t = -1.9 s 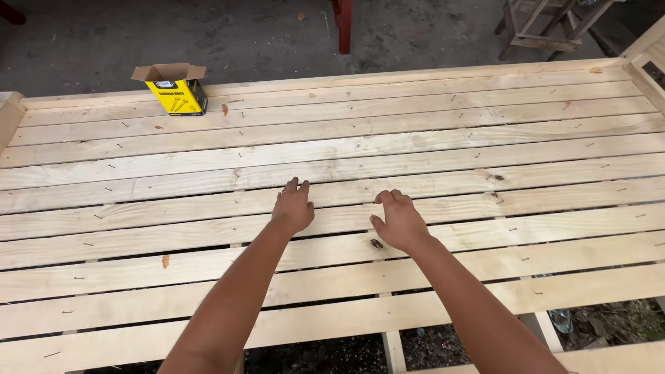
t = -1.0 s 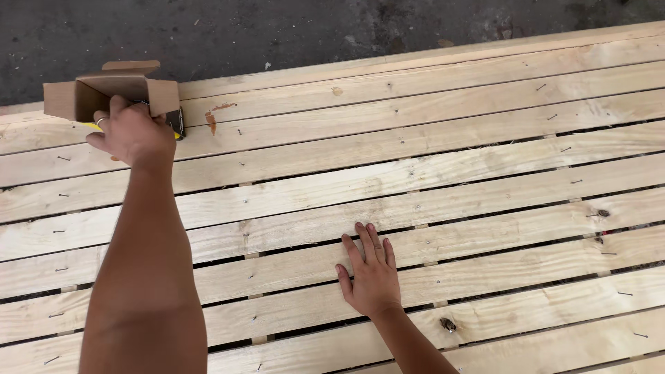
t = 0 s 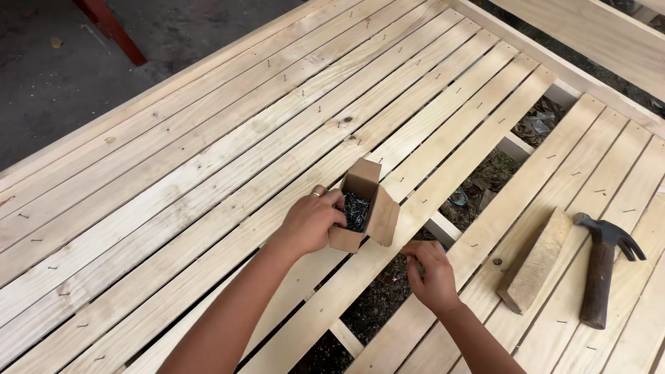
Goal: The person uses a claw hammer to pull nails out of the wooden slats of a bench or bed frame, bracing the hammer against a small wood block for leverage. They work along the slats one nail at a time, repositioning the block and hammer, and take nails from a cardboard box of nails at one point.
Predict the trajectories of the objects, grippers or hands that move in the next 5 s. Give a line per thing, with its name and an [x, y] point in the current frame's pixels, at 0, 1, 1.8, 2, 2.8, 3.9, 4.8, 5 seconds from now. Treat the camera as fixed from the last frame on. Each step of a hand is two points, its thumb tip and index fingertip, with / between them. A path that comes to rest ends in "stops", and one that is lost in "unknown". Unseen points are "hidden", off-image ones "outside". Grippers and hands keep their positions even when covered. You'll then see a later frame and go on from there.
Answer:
yellow cardboard box of nails: [359, 208] [387, 214] [455, 224] stops
small metal nail: hidden hidden [531, 193] [507, 194] [527, 188] [516, 190] [540, 188] [538, 187]
left hand: [320, 227]/[340, 224] [359, 221]/[361, 215] [523, 199]/[520, 189] [515, 205]/[505, 193] [531, 201]/[522, 183] [513, 190]/[501, 200] [541, 187]/[533, 189] [540, 189]/[532, 191]
right hand: [410, 258]/[404, 252] [616, 302]/[613, 298] [552, 226]/[553, 193] [522, 223]/[522, 204] [536, 218]/[536, 195] [539, 204]/[537, 208] [551, 198]/[548, 200] [548, 200]/[548, 204]

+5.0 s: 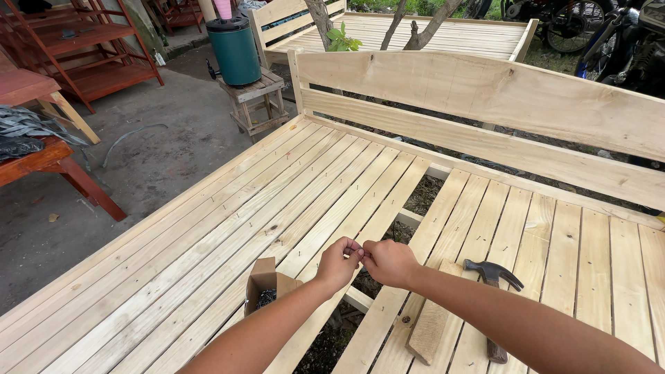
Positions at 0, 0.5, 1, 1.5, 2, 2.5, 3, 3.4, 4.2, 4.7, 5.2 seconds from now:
claw hammer with wooden handle: [492, 291] [492, 291] [492, 291] [492, 291] [492, 291] [492, 291] [492, 291] [492, 291] [571, 274] [652, 254] [624, 235]
small metal nail: [359, 250] [361, 253] [364, 253] [365, 254] [365, 256] [364, 259] [363, 260] [393, 266] [503, 225] [519, 226] [539, 231]
left hand: [361, 252]/[360, 254] [363, 253]/[361, 254] [365, 253]/[363, 256] [367, 255]/[365, 257] [364, 257]/[363, 262] [367, 260]/[364, 265] [370, 265]/[367, 270] [395, 269]/[393, 269] [505, 219]/[503, 219] [525, 224]/[521, 224] [540, 228]/[540, 231]
right hand: [365, 258]/[370, 261] [365, 258]/[371, 260] [369, 260]/[375, 263] [371, 261]/[377, 264] [368, 267]/[372, 253] [370, 271]/[374, 260] [372, 272]/[378, 263] [464, 266]/[468, 256] [512, 285]/[529, 279] [600, 272]/[601, 274] [591, 260]/[596, 261]

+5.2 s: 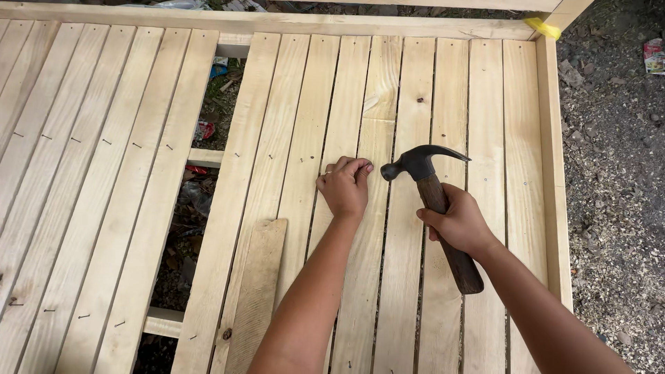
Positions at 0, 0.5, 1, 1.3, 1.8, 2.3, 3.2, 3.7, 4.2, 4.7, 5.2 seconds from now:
claw hammer with wooden handle: [439, 211] [436, 204] [416, 193] [414, 202] [447, 215] [447, 245] [478, 358] outside [440, 346] [439, 332] [444, 337]
wedge-shaped wood block: [258, 292] [258, 292] [258, 292] [258, 292] [258, 292] [258, 292] [331, 288] [339, 263] [335, 277] stops
left hand: [368, 166]/[369, 169] [372, 165]/[372, 168] [373, 167]/[372, 170] [372, 170]/[370, 170] [380, 229]/[354, 201] [286, 287]/[223, 271] [340, 319]/[322, 283] [345, 313]/[327, 280] [341, 301]/[322, 268] [342, 295]/[323, 264] [342, 295]/[321, 262]
right hand: [419, 214]/[426, 209] [415, 200]/[425, 196] [400, 181]/[418, 183] [399, 186]/[416, 192] [436, 192]/[442, 203] [426, 206]/[440, 212] [431, 270]/[451, 271] [396, 280]/[419, 284] [415, 217]/[430, 228] [420, 218]/[436, 226] [427, 207]/[439, 218]

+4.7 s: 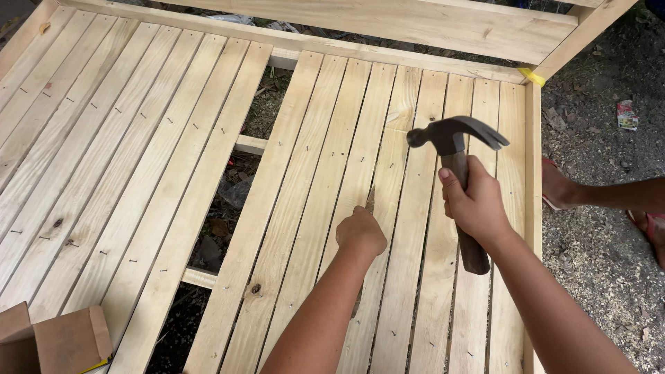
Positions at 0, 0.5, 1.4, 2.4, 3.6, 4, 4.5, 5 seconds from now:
claw hammer with wooden handle: [459, 187] [463, 180] [433, 197] [447, 212] [427, 183] [413, 189] [438, 214] [389, 238]
wedge-shaped wood block: [365, 237] [363, 240] [357, 246] [349, 259] [354, 254] [353, 254] [346, 274] [294, 208]
left hand: [371, 242]/[357, 222] [371, 244]/[355, 222] [366, 241]/[354, 225] [362, 237]/[358, 235] [370, 231]/[366, 229] [366, 233]/[362, 234] [359, 259]/[354, 247] [285, 205]/[272, 183]
right hand: [440, 175]/[448, 185] [446, 166]/[451, 177] [412, 178]/[420, 188] [433, 202]/[442, 206] [410, 170]/[423, 177] [399, 182]/[413, 185] [420, 207]/[434, 212] [375, 240]/[394, 249]

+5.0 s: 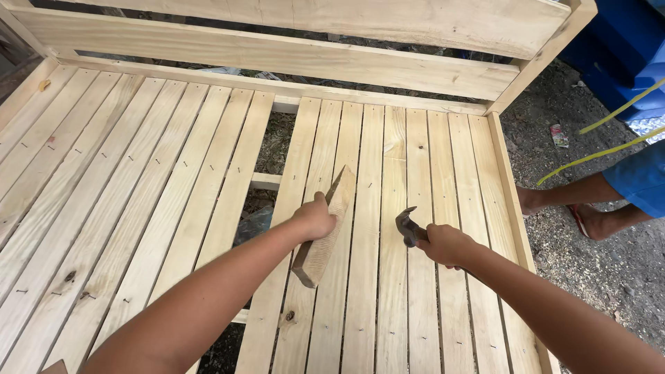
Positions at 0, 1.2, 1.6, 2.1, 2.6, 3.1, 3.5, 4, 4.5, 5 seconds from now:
claw hammer with wooden handle: [428, 239] [391, 262] [394, 262] [396, 254] [404, 209] [403, 173] [411, 171] [409, 178] [385, 200] [387, 235]
wedge-shaped wood block: [324, 229] [326, 241] [335, 245] [336, 241] [337, 239] [341, 238] [341, 238] [340, 235] [341, 235] [296, 265]
left hand: [335, 220]/[317, 203] [334, 241]/[326, 228] [343, 245]/[335, 228] [343, 232]/[331, 211] [342, 232]/[330, 209] [345, 230]/[331, 206] [345, 228]/[331, 206] [344, 227]/[331, 206] [343, 225]/[333, 207] [309, 253]/[298, 224]
right hand: [417, 241]/[432, 248] [380, 247]/[384, 255] [383, 248]/[387, 255] [383, 243]/[390, 247] [395, 197]/[396, 200] [389, 163]/[398, 170] [398, 164]/[407, 168] [397, 175]/[405, 176] [374, 188]/[386, 186] [376, 229]/[388, 232]

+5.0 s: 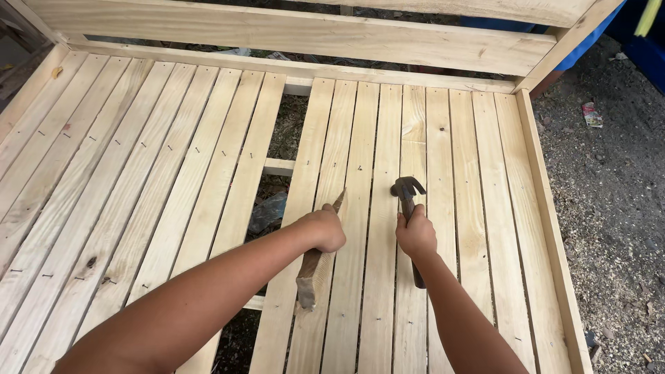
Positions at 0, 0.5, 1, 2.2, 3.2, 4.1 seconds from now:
claw hammer with wooden handle: [412, 221] [410, 227] [387, 154] [376, 199] [382, 139] [389, 177]
wedge-shaped wood block: [318, 251] [320, 232] [330, 232] [331, 250] [328, 225] [331, 222]
left hand: [332, 239]/[319, 209] [330, 224]/[321, 203] [336, 224]/[324, 198] [336, 233]/[324, 199] [333, 204]/[335, 203] [337, 202]/[337, 203]
right hand: [399, 215]/[412, 218] [399, 221]/[412, 224] [373, 154]/[384, 160] [355, 192]/[369, 195] [366, 128]/[377, 135] [375, 170]/[383, 169]

